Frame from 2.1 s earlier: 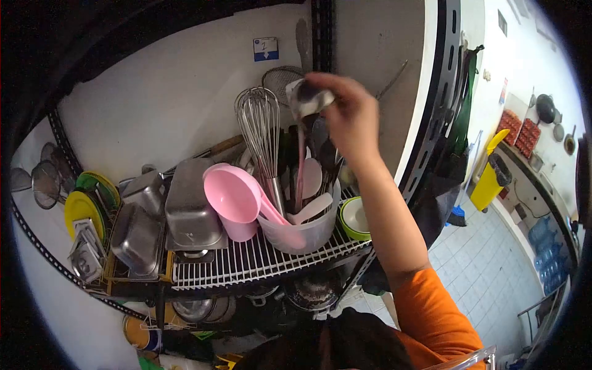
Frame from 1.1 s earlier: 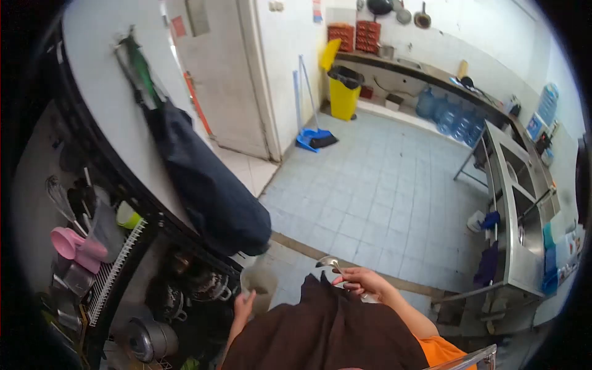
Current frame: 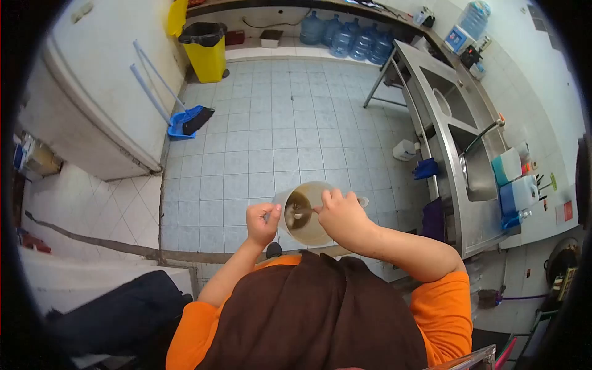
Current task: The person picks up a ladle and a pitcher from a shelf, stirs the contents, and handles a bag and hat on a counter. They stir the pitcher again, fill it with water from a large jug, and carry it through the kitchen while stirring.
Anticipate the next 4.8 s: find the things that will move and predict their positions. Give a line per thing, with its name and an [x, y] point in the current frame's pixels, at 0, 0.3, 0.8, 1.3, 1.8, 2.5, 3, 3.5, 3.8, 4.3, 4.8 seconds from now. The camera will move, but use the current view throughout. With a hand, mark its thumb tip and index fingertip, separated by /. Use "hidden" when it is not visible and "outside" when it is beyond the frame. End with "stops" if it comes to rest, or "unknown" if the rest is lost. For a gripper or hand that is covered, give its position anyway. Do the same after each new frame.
steel ladle: [307, 213] [317, 164] [354, 103] [341, 55] [342, 35] [341, 4] outside outside hidden hidden hidden
translucent plastic pitcher with brown liquid: [308, 214] [324, 165] [355, 113] [342, 72] [342, 44] [340, 15] outside outside outside stops
left hand: [280, 206]/[275, 215] [309, 145]/[304, 155] [348, 87]/[343, 94] [331, 49]/[327, 54] [333, 24]/[330, 27] outside/[331, 3] outside outside outside outside outside
right hand: [333, 220]/[327, 208] [334, 161]/[331, 150] [371, 106]/[368, 108] [353, 59]/[353, 61] [349, 38]/[349, 39] [348, 2]/[347, 3] outside outside outside stops

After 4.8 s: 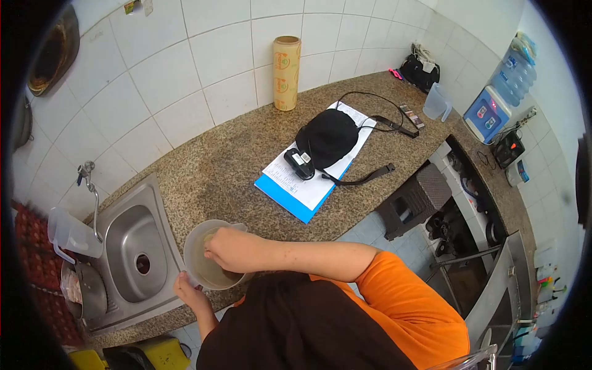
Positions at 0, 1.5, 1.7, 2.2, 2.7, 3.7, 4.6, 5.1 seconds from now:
black cap with attached camera: [325, 141] [311, 132] [294, 134] [272, 152] [274, 149] [272, 144] stops
black mesh waist bag: hidden [387, 89] [387, 89] [346, 111] [350, 105] [359, 102] [373, 101] [376, 99]
left hand: [177, 274]/[177, 271] [323, 170]/[300, 147] [331, 172]/[298, 148] [314, 177]/[279, 166] [318, 178]/[286, 163] [329, 137]/[318, 135] [319, 137]/[330, 131] [324, 133]/[332, 128]
right hand: [216, 258]/[221, 256] [328, 108]/[324, 94] [329, 118]/[315, 97] [351, 146]/[343, 132] [341, 138]/[336, 124] [366, 132]/[360, 130] [382, 127]/[369, 127] [382, 127]/[368, 125]

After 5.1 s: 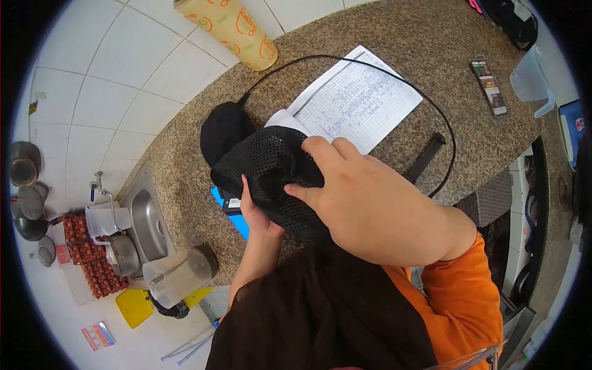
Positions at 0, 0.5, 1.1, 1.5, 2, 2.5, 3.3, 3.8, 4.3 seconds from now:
black mesh waist bag: [276, 180] [261, 181] [263, 179] [269, 174] [276, 160] [299, 141] [310, 167] [314, 163] [285, 190]
left hand: [237, 180]/[267, 153] [273, 194]/[237, 158] [270, 192]/[248, 157] [265, 180]/[254, 154] [267, 171]/[252, 149] [284, 169]/[274, 154] [245, 292]/[240, 274] [190, 332]/[178, 319] [159, 292]/[162, 285]
right hand: [336, 209]/[306, 192] [332, 212]/[302, 189] [337, 204]/[307, 188] [323, 189]/[309, 176] [334, 153]/[306, 146] [345, 114]/[329, 117] [346, 171]/[326, 131] [345, 176]/[325, 129] [168, 298]/[152, 282]

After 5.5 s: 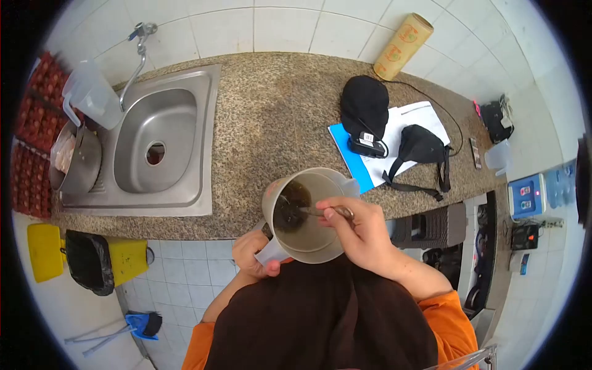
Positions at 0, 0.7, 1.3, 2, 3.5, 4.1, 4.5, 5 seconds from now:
steel ladle: [310, 211] [291, 204] [296, 211] [284, 191] [296, 187] [293, 226] [288, 216] [293, 181]
translucent plastic pitcher with brown liquid: [307, 215] [301, 217] [297, 206] [292, 193] [290, 191] [300, 230] [294, 215] [283, 196]
left hand: [282, 263]/[267, 248] [273, 266]/[262, 248] [266, 257]/[259, 240] [256, 238]/[255, 224] [243, 226]/[247, 224] [261, 265]/[248, 243] [262, 265]/[245, 235] [271, 257]/[251, 229]
right hand: [330, 216]/[324, 208] [313, 253]/[297, 238] [316, 233]/[308, 223] [294, 186]/[289, 182] [302, 186]/[297, 184] [340, 259]/[321, 256] [336, 250]/[323, 242] [302, 218]/[305, 202]

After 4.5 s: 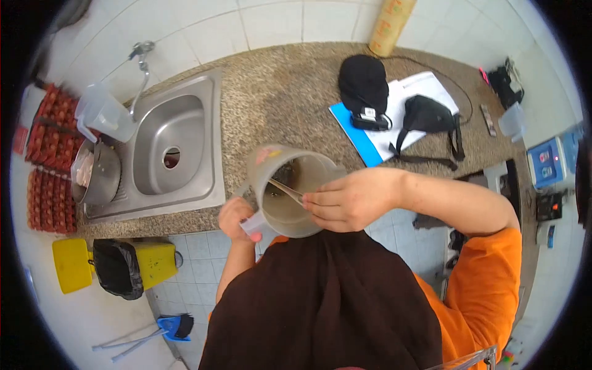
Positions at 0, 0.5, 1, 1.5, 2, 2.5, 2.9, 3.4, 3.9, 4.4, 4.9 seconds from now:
steel ladle: [289, 191] [296, 155] [301, 155] [252, 183] [264, 184] [273, 172] [277, 173] [265, 170] [271, 168] [272, 171] [254, 121]
translucent plastic pitcher with brown liquid: [294, 190] [281, 172] [284, 166] [269, 178] [275, 181] [280, 178] [280, 179] [275, 176] [279, 174] [271, 166] [248, 136]
left hand: [263, 238]/[249, 214] [271, 229]/[255, 207] [322, 223]/[304, 210] [300, 233]/[289, 221] [296, 240]/[284, 223] [293, 236]/[279, 215] [291, 239]/[278, 215] [282, 236]/[269, 209] [274, 229]/[263, 213] [257, 218]/[253, 208] [212, 139]/[216, 154]
right hand: [334, 218]/[320, 211] [296, 188]/[296, 171] [304, 146]/[299, 145] [281, 199]/[266, 196] [305, 215]/[285, 210] [302, 215]/[291, 201] [290, 219]/[278, 202] [304, 205]/[291, 198] [308, 212]/[300, 199] [305, 206]/[296, 199] [260, 99]/[255, 101]

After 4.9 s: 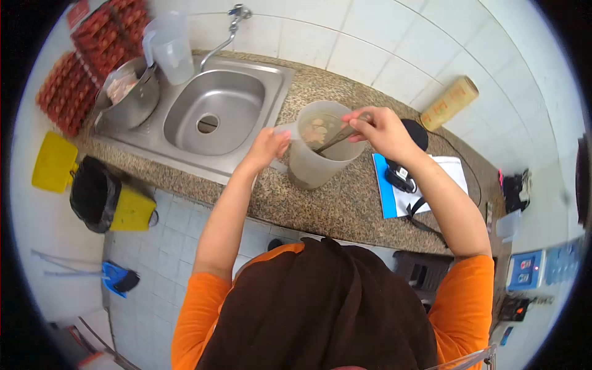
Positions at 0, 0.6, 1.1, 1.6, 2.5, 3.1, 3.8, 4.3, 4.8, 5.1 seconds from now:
steel ladle: [339, 137] [313, 135] [330, 145] [322, 132] [316, 125] [321, 130] [327, 136] [408, 22] hidden hidden
translucent plastic pitcher with brown liquid: [321, 145] [311, 142] [310, 143] [306, 143] [305, 145] [306, 144] [305, 142] [463, 64] hidden hidden
left hand: [289, 131]/[283, 146] [295, 117]/[292, 128] [298, 120]/[298, 121] [297, 121]/[296, 123] [298, 122]/[296, 126] [299, 122]/[298, 125] [300, 131]/[300, 130] unknown
right hand: [354, 123]/[347, 122] [333, 133]/[334, 132] [346, 137]/[348, 138] [342, 132]/[342, 132] [330, 138]/[333, 138] [327, 130]/[326, 127] [341, 133]/[340, 129] unknown

